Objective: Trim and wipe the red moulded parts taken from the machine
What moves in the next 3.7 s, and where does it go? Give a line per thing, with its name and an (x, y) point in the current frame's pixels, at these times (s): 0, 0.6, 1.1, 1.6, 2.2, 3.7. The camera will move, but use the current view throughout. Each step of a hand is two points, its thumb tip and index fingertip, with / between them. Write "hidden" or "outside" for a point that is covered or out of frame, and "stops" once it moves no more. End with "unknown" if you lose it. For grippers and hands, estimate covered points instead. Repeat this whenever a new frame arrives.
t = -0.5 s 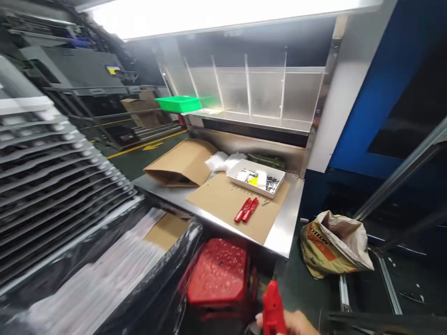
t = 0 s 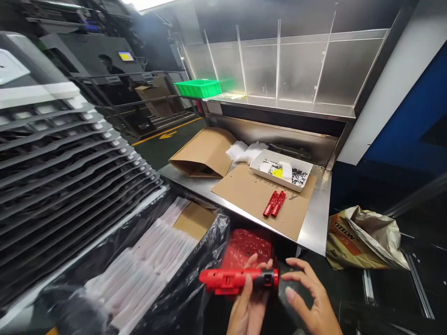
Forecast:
red moulded part with black grip: (239, 280) (205, 240) (188, 259) (189, 242) (203, 242) (235, 220)
left hand: (247, 273)/(249, 257) (213, 240)/(223, 226) (207, 263)/(213, 253) (196, 244)/(207, 232) (206, 244)/(214, 232) (231, 221)/(236, 212)
right hand: (288, 291)/(282, 283) (223, 244)/(222, 245) (216, 254)/(219, 258) (203, 261)/(211, 251) (205, 260)/(206, 256) (286, 192)/(292, 192)

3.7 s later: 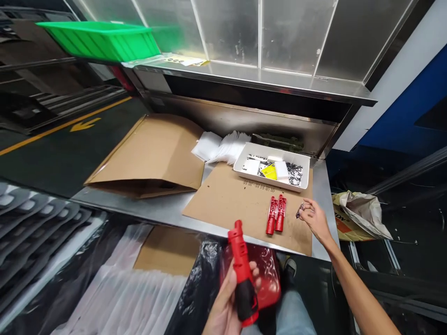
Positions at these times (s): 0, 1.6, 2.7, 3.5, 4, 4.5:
red moulded part with black grip: (242, 272) outside outside outside outside outside
small metal clippers: (301, 212) hidden hidden hidden outside outside
left hand: (237, 278)/(239, 254) outside/(220, 295) outside/(223, 303) outside/(239, 299) outside/(239, 304) outside/(241, 299)

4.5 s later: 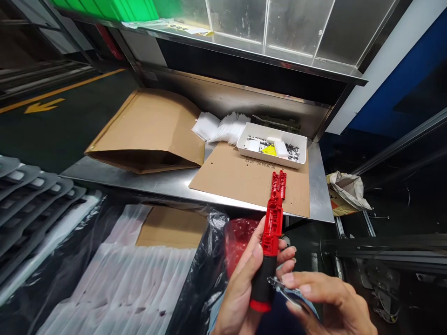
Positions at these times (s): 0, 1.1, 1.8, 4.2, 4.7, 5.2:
red moulded part with black grip: (268, 251) (271, 253) (269, 251) hidden hidden (235, 253)
small metal clippers: (286, 291) (289, 290) (288, 284) (292, 189) stops
white wiping sponge: (281, 148) (281, 148) (281, 148) (277, 143) (263, 186) (239, 240)
right hand: (290, 302)/(299, 297) (292, 301)/(302, 294) (292, 299)/(300, 286) (274, 139)/(277, 137) (267, 195)/(256, 186) (242, 244)/(223, 237)

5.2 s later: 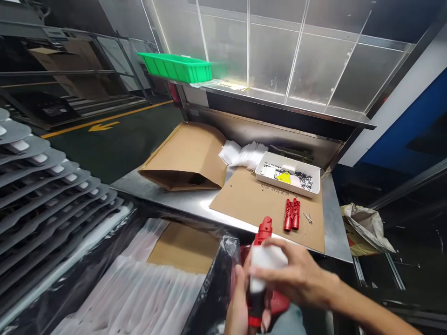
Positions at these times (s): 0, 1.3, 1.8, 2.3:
red moulded part with black grip: (258, 279) (282, 265) (280, 274) (278, 278)
white wiping sponge: (265, 265) (278, 269) (281, 253) (289, 228)
left hand: (246, 261)/(261, 250) (273, 258)/(284, 266) (266, 260)/(284, 254) (264, 259)/(289, 268)
right hand: (269, 269)/(253, 260) (293, 265)/(274, 243) (291, 259)/(277, 248) (296, 249)/(280, 236)

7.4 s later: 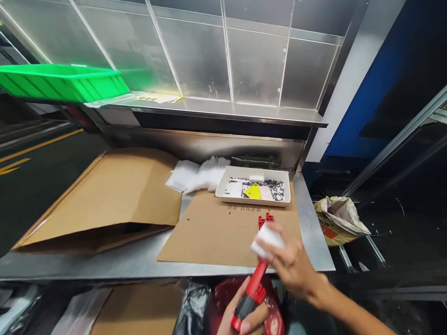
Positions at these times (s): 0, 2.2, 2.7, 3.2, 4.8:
red moulded part with black grip: (252, 290) hidden hidden hidden outside
white wiping sponge: (267, 242) hidden hidden (310, 195) (310, 195)
right hand: (266, 263)/(252, 249) outside outside unknown

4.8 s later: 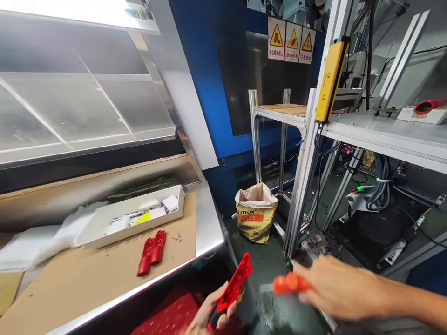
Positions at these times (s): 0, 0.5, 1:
red moulded part with black grip: (232, 288) (243, 286) (239, 307)
orange air blow gun: (290, 284) (315, 293) (322, 303)
left hand: (234, 281)/(233, 305) (242, 304)/(210, 270) (238, 326)/(187, 328)
right hand: (303, 298)/(301, 292) (325, 309)/(316, 305) (330, 319)/(327, 316)

